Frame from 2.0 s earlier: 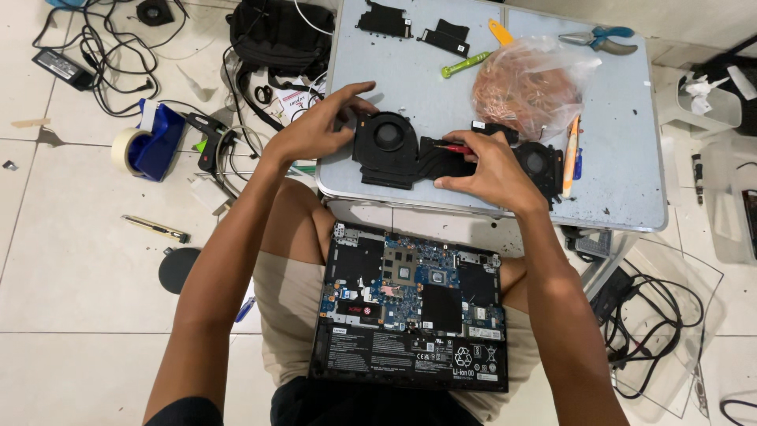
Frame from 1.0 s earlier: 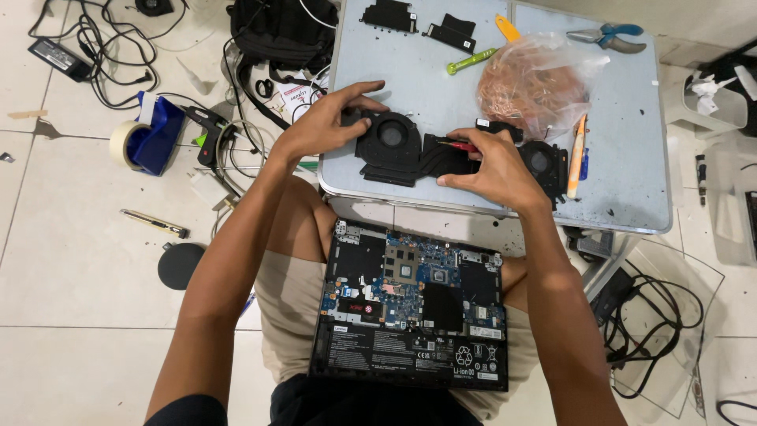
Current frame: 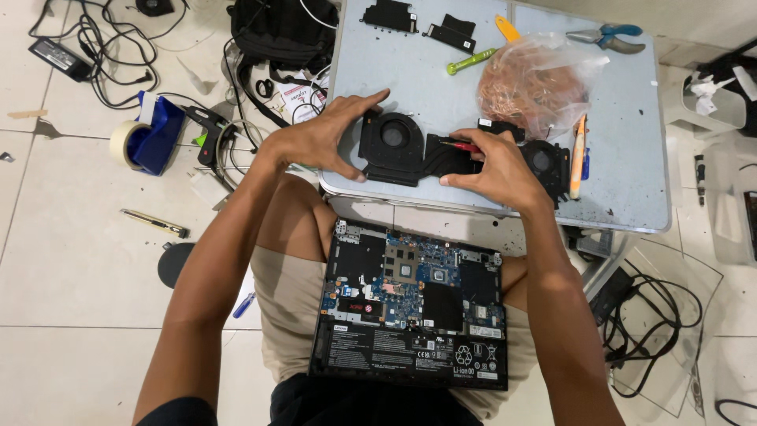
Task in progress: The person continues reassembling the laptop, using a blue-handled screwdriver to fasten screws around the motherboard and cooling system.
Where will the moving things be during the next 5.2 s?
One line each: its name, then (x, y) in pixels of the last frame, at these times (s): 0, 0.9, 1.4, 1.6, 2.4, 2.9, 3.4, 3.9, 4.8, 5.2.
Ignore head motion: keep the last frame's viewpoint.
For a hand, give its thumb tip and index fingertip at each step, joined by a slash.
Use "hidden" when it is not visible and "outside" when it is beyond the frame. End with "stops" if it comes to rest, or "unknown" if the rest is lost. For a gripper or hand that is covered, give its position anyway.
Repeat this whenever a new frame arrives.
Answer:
left hand: (360, 183)/(384, 93) (362, 180)/(395, 95) (361, 177)/(395, 94) (359, 176)/(397, 95) (364, 177)/(401, 92) stops
right hand: (446, 185)/(451, 136) (448, 185)/(452, 134) (450, 185)/(455, 133) (450, 187)/(455, 134) (449, 185)/(456, 134) (450, 184)/(456, 134) (452, 182)/(456, 132) stops

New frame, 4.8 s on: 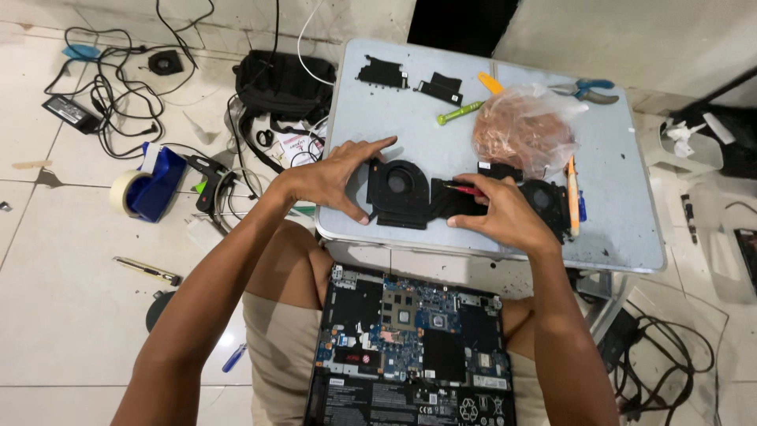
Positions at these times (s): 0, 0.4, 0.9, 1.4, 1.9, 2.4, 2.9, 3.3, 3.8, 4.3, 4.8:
red precision screwdriver: (467, 191) (466, 192) (467, 192) (466, 191) (473, 190) (472, 190) (472, 195) (471, 195) (438, 196) (431, 203) (428, 203)
right hand: (453, 229)/(454, 181) (450, 228)/(452, 181) (450, 227)/(452, 179) (450, 227)/(453, 179) (450, 220)/(458, 175) (471, 198)/(464, 189) (476, 202)/(476, 187) (470, 197)/(469, 188) (433, 198)/(431, 192) (426, 206)/(426, 200) (422, 206)/(423, 200)

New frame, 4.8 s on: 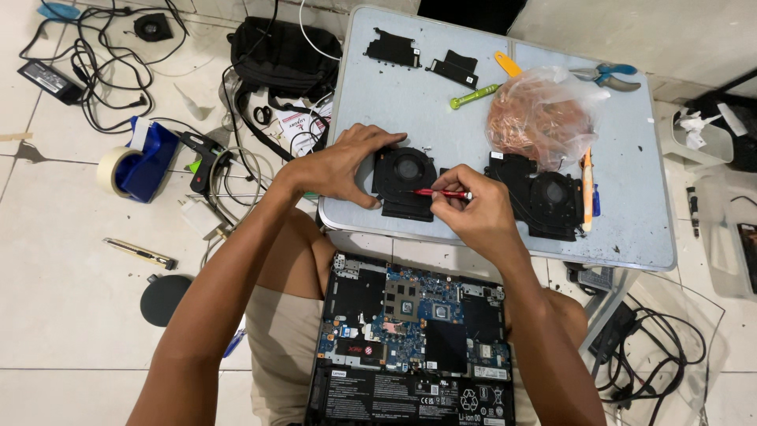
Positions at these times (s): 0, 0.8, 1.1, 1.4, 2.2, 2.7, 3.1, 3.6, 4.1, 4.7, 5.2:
red precision screwdriver: (441, 194) (438, 193) (431, 188) (427, 176) (425, 167) (414, 166) (404, 171) hidden hidden hidden hidden
right hand: (434, 196)/(436, 190) (428, 197)/(430, 191) (423, 195)/(424, 186) (412, 186)/(418, 182) (413, 177)/(420, 179) (402, 176)/(419, 173) (410, 167)/(425, 170) (406, 170)/(425, 172) (404, 175)/(418, 170) (407, 173)/(420, 171) (407, 174)/(413, 170)

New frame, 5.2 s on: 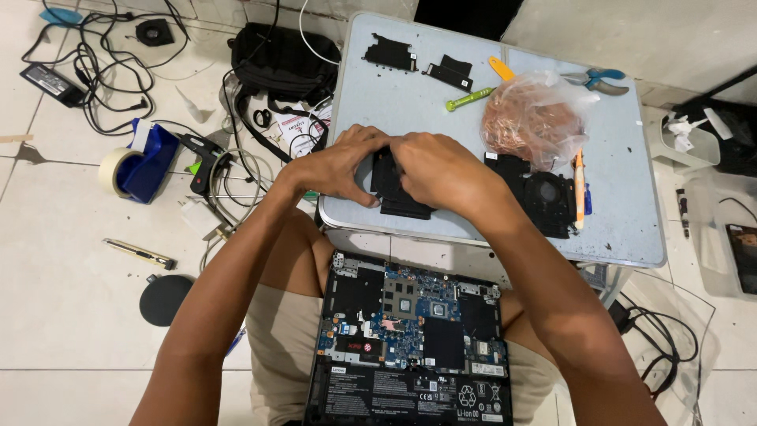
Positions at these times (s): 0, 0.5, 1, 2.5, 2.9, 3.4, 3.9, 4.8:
left hand: (375, 209)/(398, 146) (376, 208)/(399, 146) (376, 208)/(399, 144) (364, 58)/(362, 52) (364, 45)/(363, 47) (367, 60)/(368, 55) (373, 56)/(368, 52) (398, 75)/(397, 84)
right hand: (405, 173)/(411, 169) (407, 176)/(410, 172) (405, 177)/(409, 169) (497, 162)/(495, 152) stops

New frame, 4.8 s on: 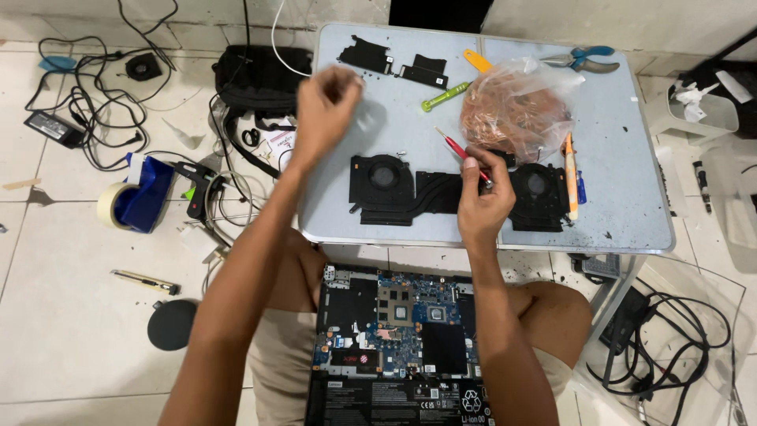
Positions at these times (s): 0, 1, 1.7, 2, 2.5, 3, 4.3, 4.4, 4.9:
red precision screwdriver: (462, 155) (432, 182) (432, 184) (431, 184) (432, 184) (431, 181) (440, 183) (445, 180) (443, 168)
tiny screw: hidden (393, 161) (394, 162) (395, 162) (397, 165) (394, 163) (400, 172) (402, 176) (398, 171)
left hand: (358, 81)/(359, 90) (388, 160)/(394, 156) (391, 162)/(398, 160) (391, 163)/(397, 160) (392, 166)/(397, 160) (390, 164)/(395, 158) (396, 174)/(397, 166) (400, 177)/(399, 169) (394, 173)/(395, 168)
right hand: (473, 158)/(471, 149) (432, 182)/(434, 176) (434, 186)/(435, 180) (433, 188)/(436, 182) (435, 186)/(437, 180) (433, 180)/(433, 175) (438, 184)/(439, 177) (443, 183)/(447, 173) (432, 170)/(436, 161)

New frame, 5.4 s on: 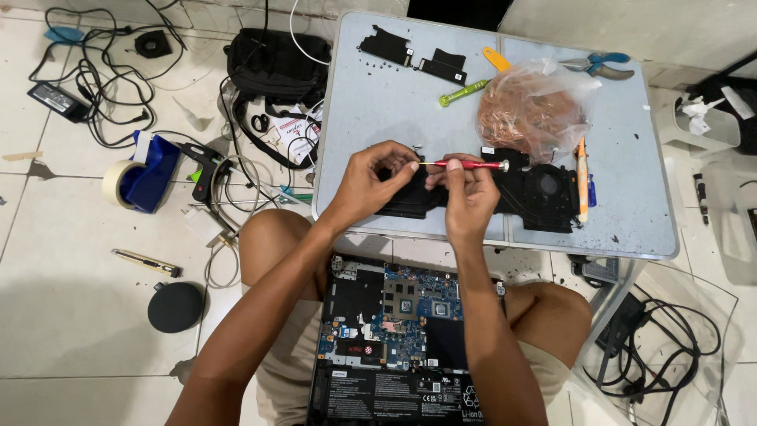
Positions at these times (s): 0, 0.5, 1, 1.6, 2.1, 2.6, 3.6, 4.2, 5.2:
red precision screwdriver: (464, 164) (464, 165) (479, 149) (461, 146) (456, 148) (455, 147) (442, 136) (445, 135) (432, 146)
tiny screw: (419, 163) (419, 165) (435, 149) (423, 160) (422, 160) (423, 159) hidden hidden hidden
left hand: (418, 166)/(419, 160) (416, 168)/(418, 161) (387, 153)/(397, 138) (387, 160)/(396, 143) (385, 159)/(396, 143) (386, 159)/(395, 143) (408, 162)/(412, 151) (425, 162)/(421, 158) (405, 164)/(417, 157)
right hand: (454, 163)/(448, 158) (456, 161)/(449, 157) (470, 146)/(466, 143) (450, 147)/(448, 147) (445, 149)/(444, 148) (444, 149)/(444, 148) (426, 144)/(441, 150) (424, 146)/(444, 153) (434, 145)/(441, 138)

